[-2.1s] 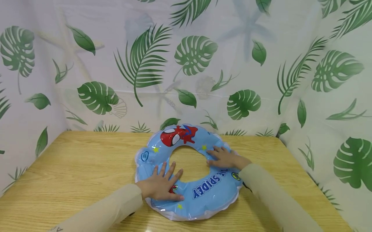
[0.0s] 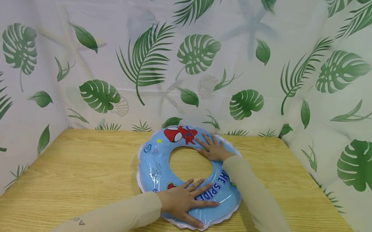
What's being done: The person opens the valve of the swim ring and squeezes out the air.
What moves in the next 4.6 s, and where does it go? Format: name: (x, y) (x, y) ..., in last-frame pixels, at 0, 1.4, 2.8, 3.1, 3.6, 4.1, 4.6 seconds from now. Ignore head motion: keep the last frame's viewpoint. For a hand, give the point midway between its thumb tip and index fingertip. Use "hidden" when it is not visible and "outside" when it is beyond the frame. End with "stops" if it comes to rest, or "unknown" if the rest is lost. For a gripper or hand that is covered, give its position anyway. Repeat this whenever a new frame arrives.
left hand: (214, 206) (215, 205) (188, 176) (188, 175) unknown

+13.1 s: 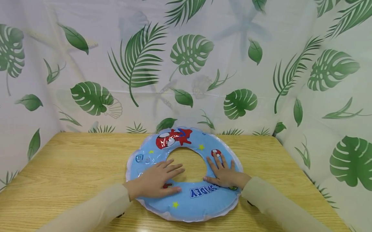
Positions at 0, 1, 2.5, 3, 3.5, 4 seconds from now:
left hand: (189, 173) (192, 205) unknown

